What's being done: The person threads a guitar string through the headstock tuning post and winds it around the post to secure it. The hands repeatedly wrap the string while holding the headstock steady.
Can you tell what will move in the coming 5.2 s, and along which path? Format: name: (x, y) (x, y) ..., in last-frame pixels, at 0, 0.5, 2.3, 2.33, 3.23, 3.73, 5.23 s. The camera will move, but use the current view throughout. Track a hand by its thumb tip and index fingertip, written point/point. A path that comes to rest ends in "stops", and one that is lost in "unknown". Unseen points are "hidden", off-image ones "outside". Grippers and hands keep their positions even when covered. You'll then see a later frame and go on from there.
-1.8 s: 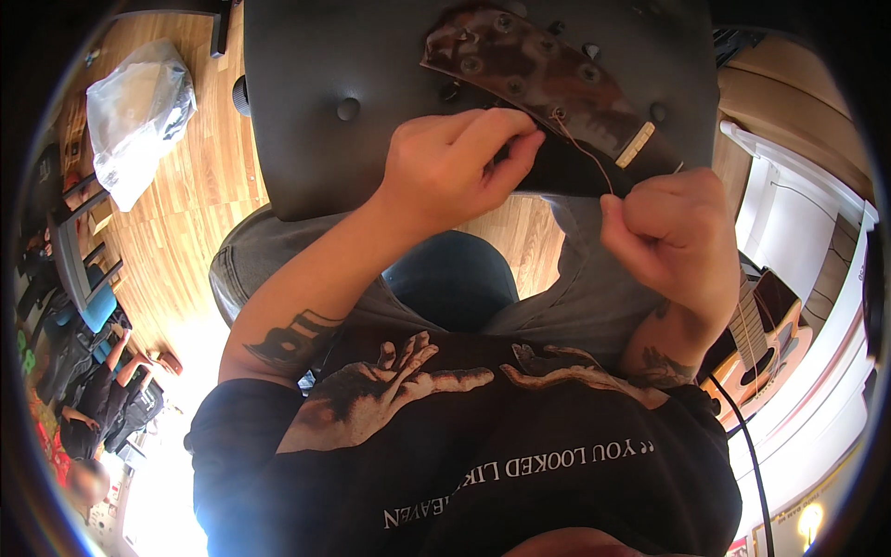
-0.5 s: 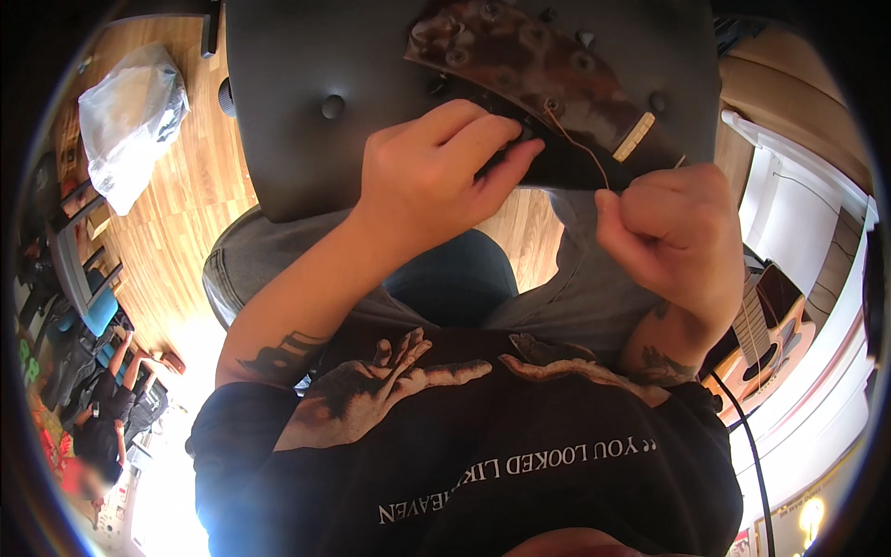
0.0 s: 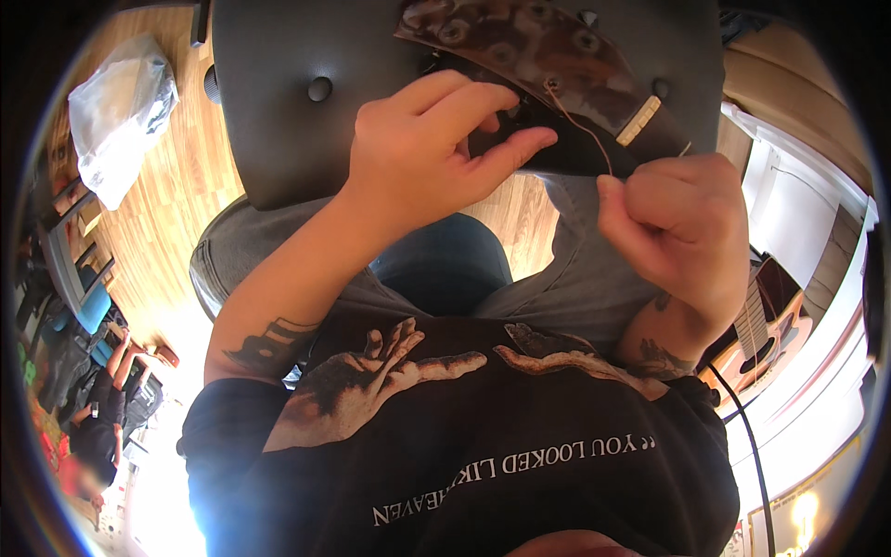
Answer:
bronze guitar string: (597, 142) (599, 143) (598, 143) (598, 142) (596, 142) (602, 150) (617, 117)
left hand: (521, 107)/(505, 110) (511, 107)/(500, 112) (505, 91)/(493, 94) (500, 87)/(489, 89) (502, 114)/(504, 106) (521, 119)/(515, 109) (562, 98)/(583, 99)
right hand: (606, 192)/(645, 222) (606, 194)/(648, 224) (608, 193)/(648, 224) (609, 192)/(648, 223) (606, 192)/(647, 224) (615, 204)/(653, 234) (613, 139)/(633, 117)

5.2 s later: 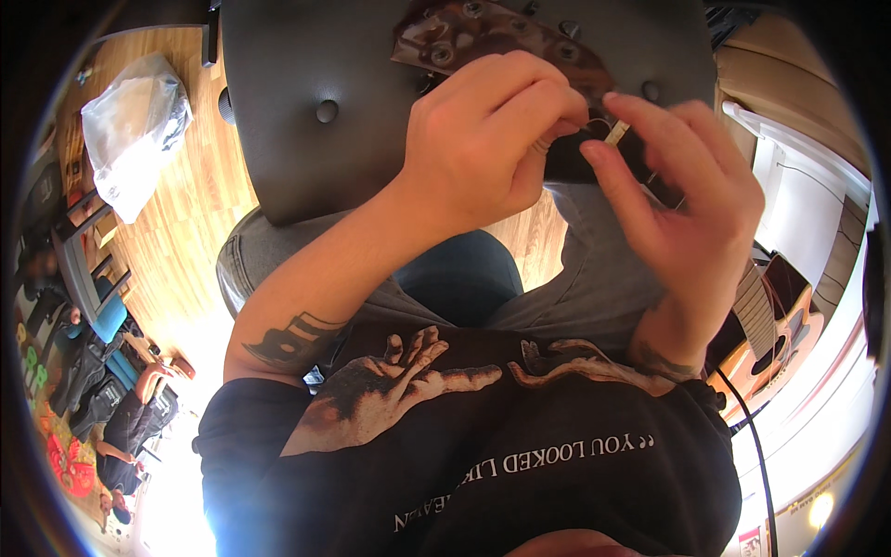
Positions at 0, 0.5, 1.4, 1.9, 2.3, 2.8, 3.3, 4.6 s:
bronze guitar string: (603, 123) (611, 185) (579, 131) (558, 126) (566, 132) stops
left hand: (551, 109)/(568, 109) (563, 111)/(578, 114) (551, 114)/(564, 112) (509, 144)/(520, 133) (512, 140)/(515, 134) (532, 143)/(518, 128) (515, 121)/(497, 123) (521, 131)/(501, 141)
right hand: (600, 144)/(616, 121) (468, 323)/(452, 327) (574, 141)/(588, 119) (560, 147)/(604, 167) (569, 154)/(610, 174) (570, 153)/(612, 173) (573, 156)/(614, 176) (574, 162)/(618, 181)

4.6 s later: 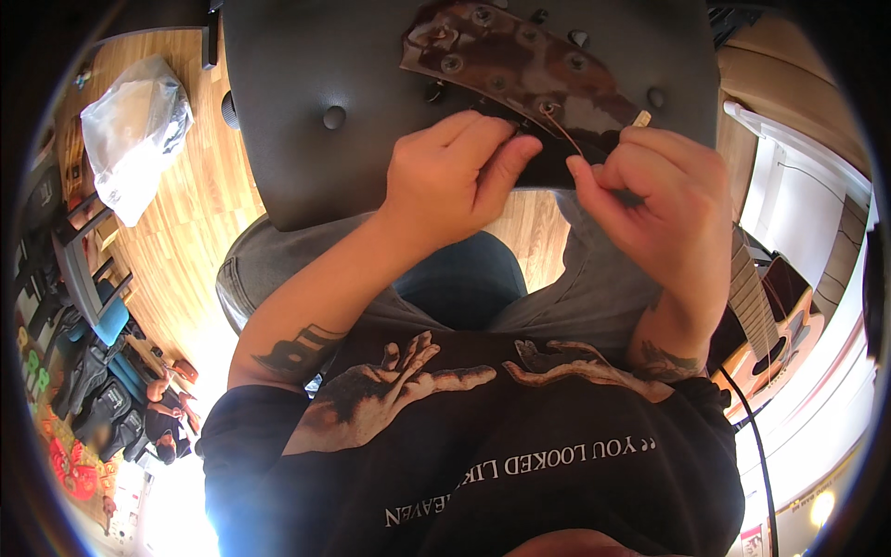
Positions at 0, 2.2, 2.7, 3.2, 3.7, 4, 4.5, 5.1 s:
black tuning peg knob: (525, 132) (516, 131) (523, 128) (517, 130) (507, 131) (519, 132) (513, 133) (511, 129)
left hand: (529, 139)/(508, 149) (537, 155)/(505, 143) (524, 130)/(510, 129) (508, 124)/(502, 123) (517, 126)/(506, 133) (525, 131)/(517, 127) (514, 118)/(496, 138) (514, 128)/(498, 141)

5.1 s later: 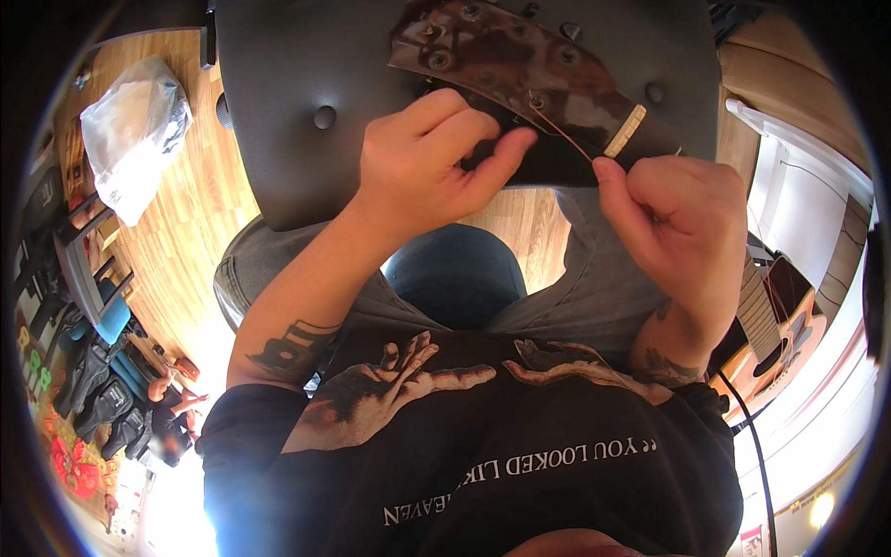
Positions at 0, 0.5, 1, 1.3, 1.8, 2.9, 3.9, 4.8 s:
black tuning peg knob: (505, 127) (507, 131) (513, 134) (516, 126) (528, 133) (521, 136) stops
left hand: (508, 126)/(492, 138) (513, 127)/(493, 141) (507, 131)/(498, 126) (513, 129)/(504, 119) (520, 157)/(522, 147) (504, 128)/(493, 142) (505, 133)/(486, 136) (521, 150)/(494, 150)
right hand: (601, 168)/(649, 211) (603, 171)/(646, 212) (602, 174)/(647, 212) (601, 174)/(647, 212) (601, 179)/(657, 223) (606, 180)/(664, 227) (606, 185)/(648, 220) (603, 182)/(658, 226)

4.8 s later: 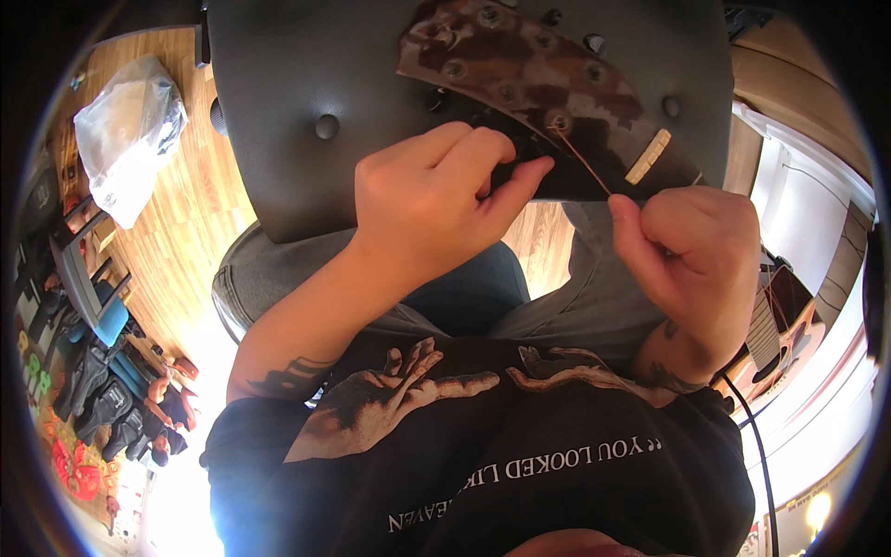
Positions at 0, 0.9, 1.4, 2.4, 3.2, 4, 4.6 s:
left hand: (532, 162)/(504, 164) (526, 152)/(513, 153) (530, 153)/(514, 152) (525, 152)/(511, 154) (527, 149)/(517, 154) (533, 151)/(523, 147) (519, 148)/(514, 152)

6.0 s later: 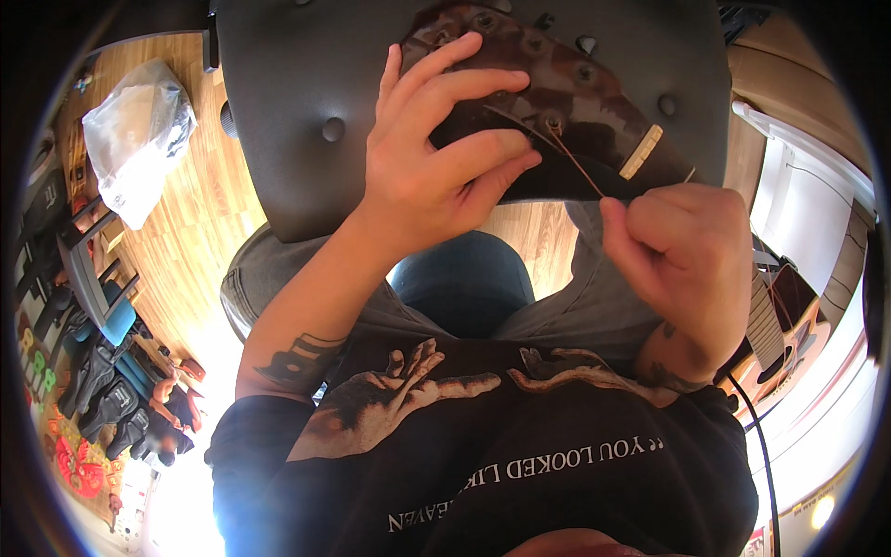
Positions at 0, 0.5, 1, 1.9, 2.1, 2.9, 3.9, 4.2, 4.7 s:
left hand: (521, 158)/(508, 150) (521, 158)/(505, 152) (525, 162)/(506, 147) (510, 160)/(517, 152) (522, 164)/(516, 148) (524, 165)/(498, 148) (520, 158)/(505, 150) (499, 140)/(517, 135) (504, 136)/(497, 119)
right hand: (608, 210)/(650, 244) (611, 210)/(648, 243) (614, 224)/(650, 249) (614, 226)/(654, 254) (615, 228)/(655, 254) (613, 229)/(652, 252) (612, 229)/(653, 254) (613, 230)/(653, 256) (616, 220)/(664, 261)

